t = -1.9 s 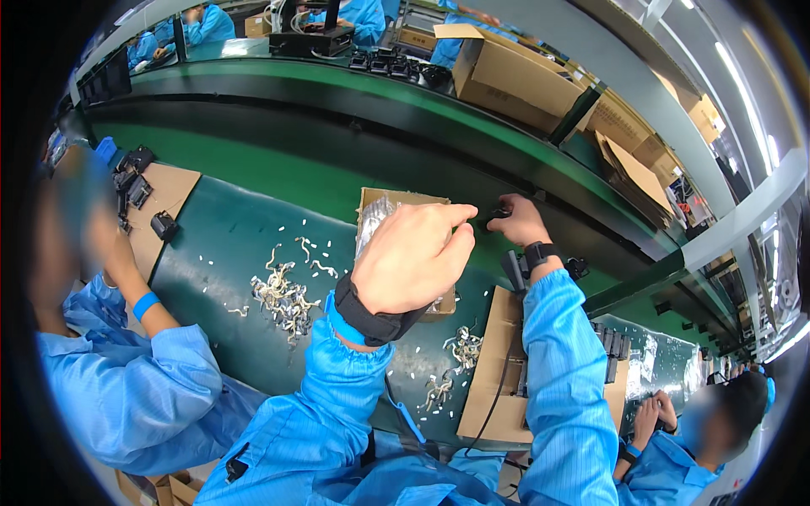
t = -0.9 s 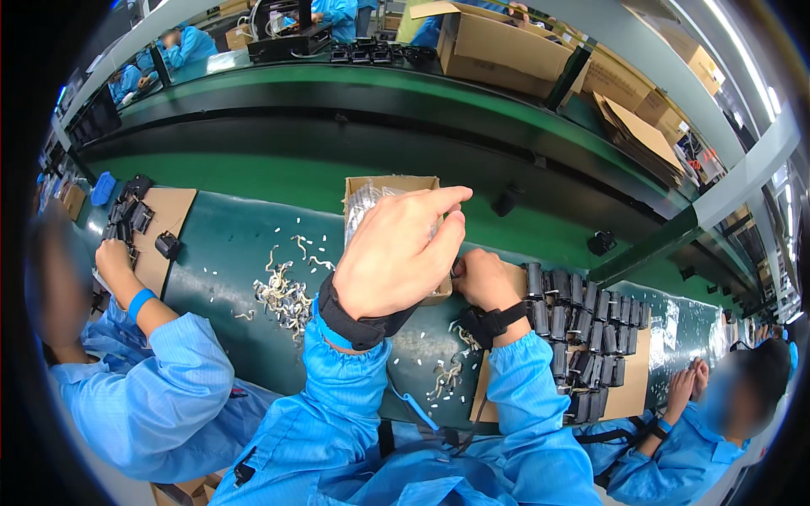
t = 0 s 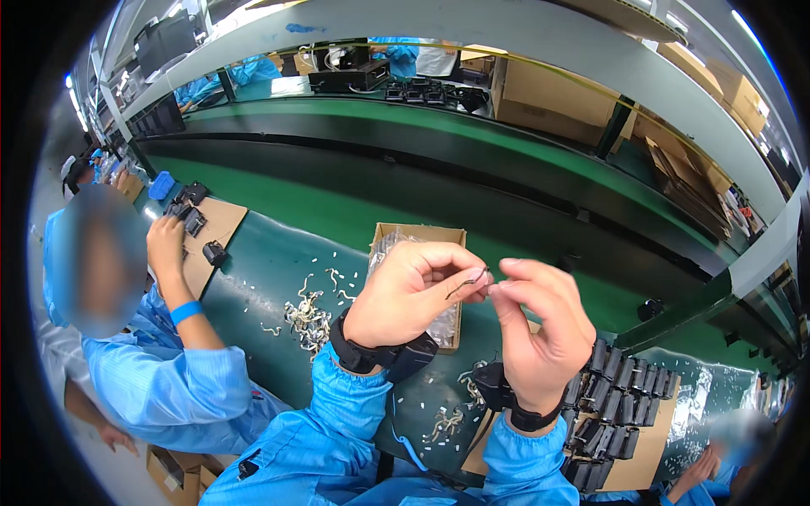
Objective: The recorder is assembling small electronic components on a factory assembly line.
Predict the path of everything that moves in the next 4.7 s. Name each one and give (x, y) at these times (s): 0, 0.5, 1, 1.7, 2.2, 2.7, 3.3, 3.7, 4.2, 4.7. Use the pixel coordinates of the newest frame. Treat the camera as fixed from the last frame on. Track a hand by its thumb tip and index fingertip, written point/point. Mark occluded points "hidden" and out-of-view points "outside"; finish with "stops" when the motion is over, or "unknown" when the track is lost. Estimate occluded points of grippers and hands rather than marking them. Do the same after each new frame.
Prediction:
black plastic housing: (553, 382) (553, 382) (553, 382) (553, 382) (553, 382) (554, 389) (571, 344) (576, 306) (559, 321) (555, 325)
small beige flex cable: (470, 281) (473, 297) (454, 279) (670, 334) (711, 350) (659, 335) (636, 339) (593, 316) (590, 351) (579, 342)
left hand: (477, 274)/(487, 275) (466, 295)/(467, 298) (418, 239)/(422, 241) (560, 356)/(567, 336) (531, 418)/(563, 394) (534, 392)/(558, 385) (545, 335)/(557, 323) (556, 334)/(565, 261) (530, 373)/(551, 258) (526, 379)/(553, 267)
right hand: (496, 292)/(506, 282) (477, 297)/(488, 277) (447, 295)/(449, 279) (665, 351)/(674, 330) (685, 379)/(693, 359) (660, 358)/(676, 327) (660, 341)/(692, 300) (612, 314)/(642, 275) (608, 342)/(641, 302) (593, 339)/(626, 302)

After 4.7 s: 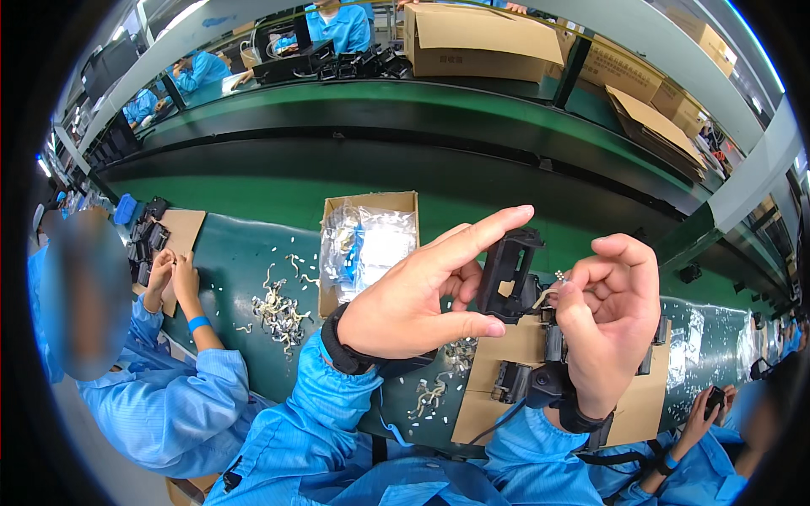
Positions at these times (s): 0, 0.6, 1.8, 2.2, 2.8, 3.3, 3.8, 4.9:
black plastic housing: (510, 275) (499, 257) (490, 247) (472, 229) (487, 240) (533, 243) (543, 270) (513, 292)
small beige flex cable: (548, 292) (555, 281) (520, 280) (518, 257) (497, 278) (486, 307) (497, 308) (481, 313)
left hand: (495, 339)/(507, 214) (500, 316)/(497, 194) (488, 310)/(486, 188) (489, 293)/(454, 164) (493, 290)/(468, 174) (510, 285)/(499, 179) (496, 326)/(502, 199) (507, 337)/(537, 251)
right hand: (563, 287)/(595, 242) (572, 277)/(604, 240) (534, 280)/(559, 239) (534, 257)/(563, 225) (513, 278)/(530, 237) (510, 296)/(500, 252) (519, 299)/(507, 255) (519, 336)/(517, 291)

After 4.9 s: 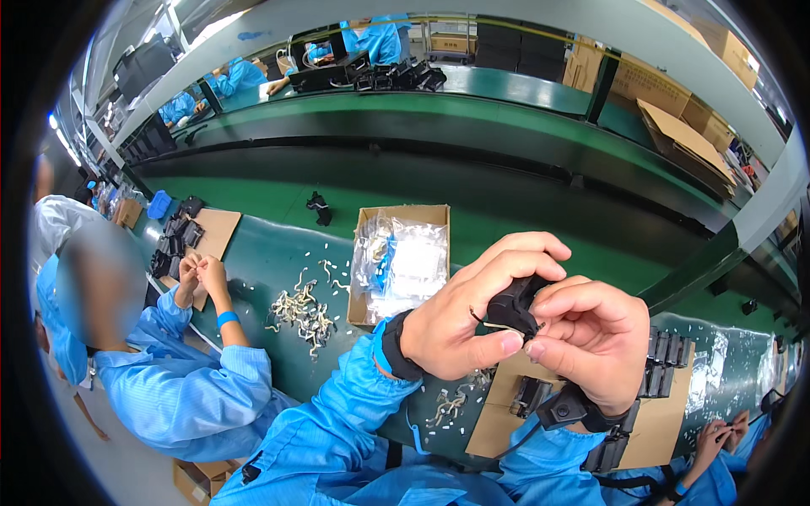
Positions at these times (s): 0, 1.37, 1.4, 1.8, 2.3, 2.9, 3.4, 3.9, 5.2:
black plastic housing: (516, 305) (506, 284) (507, 281) (500, 281) (495, 272) (486, 260) (476, 248) (475, 258) (525, 266)
small beige flex cable: (500, 326) (490, 306) (491, 304) (486, 309) (482, 306) (455, 304) (465, 312) (459, 317) hidden
left hand: (523, 350)/(558, 269) (501, 317)/(536, 248) (502, 316)/(536, 246) (496, 317)/(530, 240) (486, 301)/(523, 233) (484, 304)/(501, 211) (492, 294)/(490, 209) (499, 314)/(495, 219) (505, 270)/(517, 260)
right hand: (535, 351)/(536, 307) (517, 344)/(523, 305) (517, 341)/(524, 304) (513, 329)/(520, 301) (497, 333)/(512, 306) (509, 308)/(514, 287) (512, 295)/(507, 279) (506, 309)/(504, 289) (553, 247)/(546, 247)

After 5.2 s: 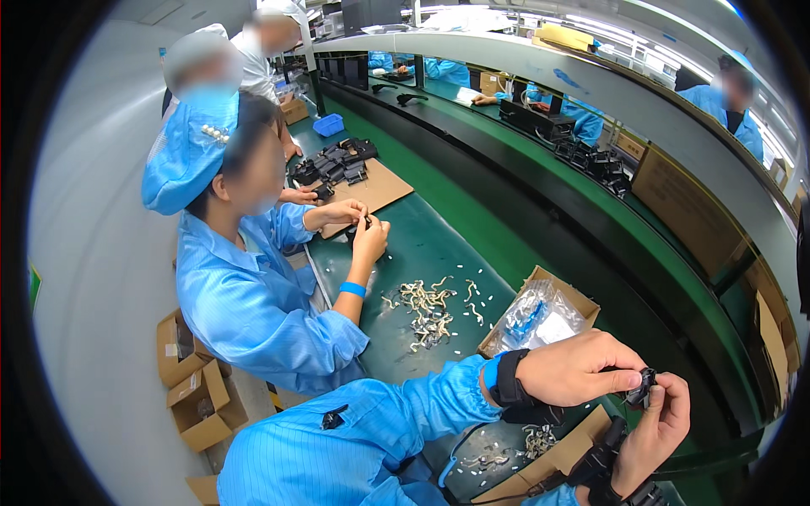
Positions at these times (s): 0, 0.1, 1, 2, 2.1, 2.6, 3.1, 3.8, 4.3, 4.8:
black plastic housing: (640, 386) (639, 387) (645, 333) (648, 347) (650, 349) (639, 358) (640, 356) (629, 338) (652, 365) (669, 345)
small beige flex cable: hidden hidden (655, 372) (664, 402) (664, 398) (663, 380) (667, 383) hidden hidden hidden
left hand: (639, 381)/(641, 379) (635, 386)/(638, 383) (635, 378)/(647, 352) (629, 393)/(657, 364) (628, 399)/(657, 369) (632, 390)/(647, 356) (631, 392)/(653, 358) (623, 380)/(651, 350) (628, 391)/(659, 371) (621, 465)/(651, 452)
right hand: (660, 383)/(655, 381) (660, 384)/(655, 381) (643, 382)/(649, 374) (653, 389)/(660, 388) (659, 390)/(661, 388) (655, 388)/(679, 366) (658, 387)/(681, 374) (635, 387)/(651, 371) (639, 387)/(683, 355) (651, 342)/(675, 317)

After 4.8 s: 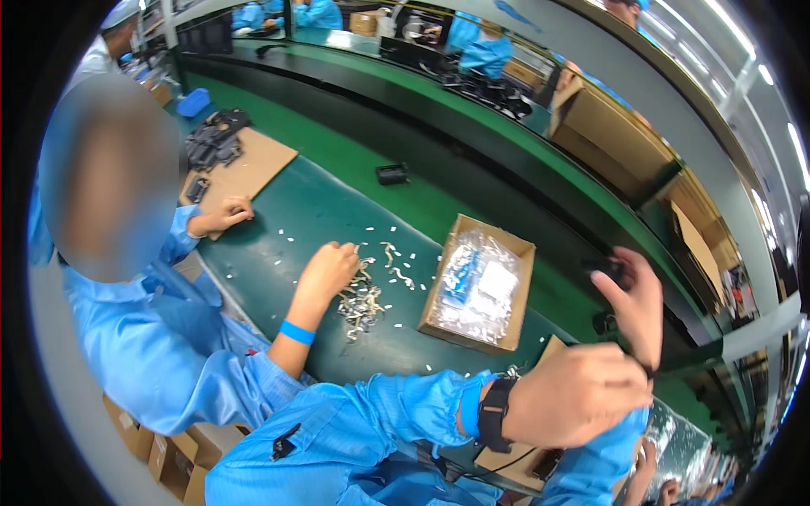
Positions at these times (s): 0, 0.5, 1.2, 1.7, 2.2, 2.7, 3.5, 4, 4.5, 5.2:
black plastic housing: (607, 272) (558, 283) (588, 305) (611, 322) stops
left hand: (617, 412)/(643, 398) outside/(581, 501) (594, 321)/(607, 308) (603, 359)/(618, 351) (605, 361)/(619, 350) (571, 426)/(583, 418) (515, 366)/(519, 364) (510, 366)/(515, 362) (500, 369)/(502, 362) (493, 390)/(506, 365)
right hand: (598, 279)/(616, 251) (551, 298)/(563, 260) (497, 445)/(508, 429) (466, 415)/(482, 387) (499, 392)/(503, 371) (446, 389)/(474, 362) (468, 385)/(473, 377) (485, 382)/(485, 376) (503, 384)/(501, 381) (514, 380)/(510, 376)

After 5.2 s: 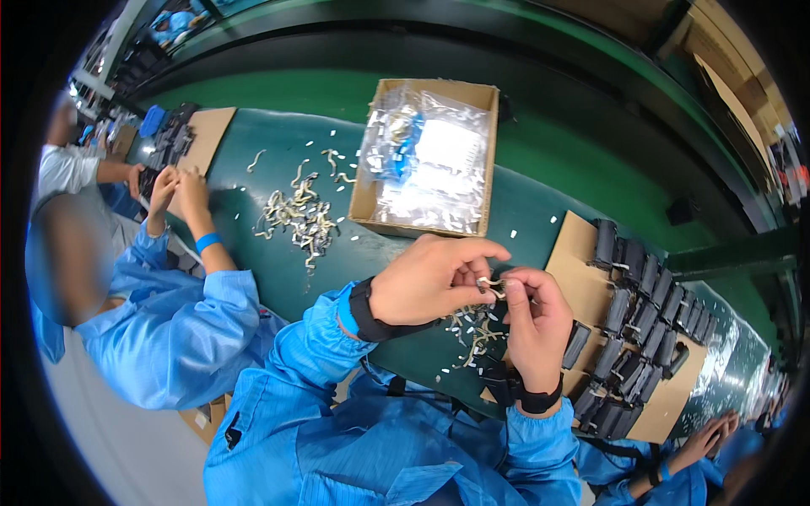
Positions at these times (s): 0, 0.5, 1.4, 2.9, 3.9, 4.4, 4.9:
small beige flex cable: (492, 286) (505, 283) (504, 293) (498, 321) (488, 307) (465, 314) (469, 313)
left hand: (487, 299)/(501, 260) (499, 339)/(537, 271) (491, 293)/(498, 298) (496, 311)/(509, 304) (483, 327)/(487, 326) (463, 309)/(469, 306) (462, 310)/(476, 301)
right hand: (516, 281)/(513, 275) (526, 285)/(521, 277) (506, 301)/(524, 290) (502, 321)/(512, 323) (469, 343)/(465, 324) (506, 255)/(535, 199) (502, 234)/(504, 218)

